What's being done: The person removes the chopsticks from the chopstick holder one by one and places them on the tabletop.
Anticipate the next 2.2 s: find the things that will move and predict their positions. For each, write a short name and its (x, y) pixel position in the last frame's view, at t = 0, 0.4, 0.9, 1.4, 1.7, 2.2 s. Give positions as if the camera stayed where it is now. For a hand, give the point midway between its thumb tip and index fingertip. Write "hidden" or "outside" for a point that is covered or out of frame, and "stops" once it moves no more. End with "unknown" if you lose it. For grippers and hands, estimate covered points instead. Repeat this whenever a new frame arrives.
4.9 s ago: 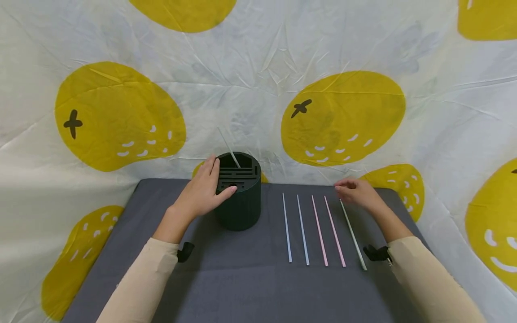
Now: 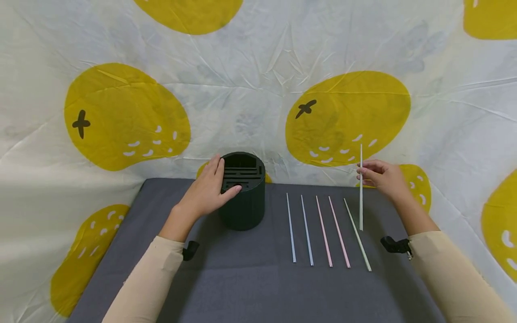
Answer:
pale green chopstick: hidden (372, 212) (373, 227) (374, 232) stops

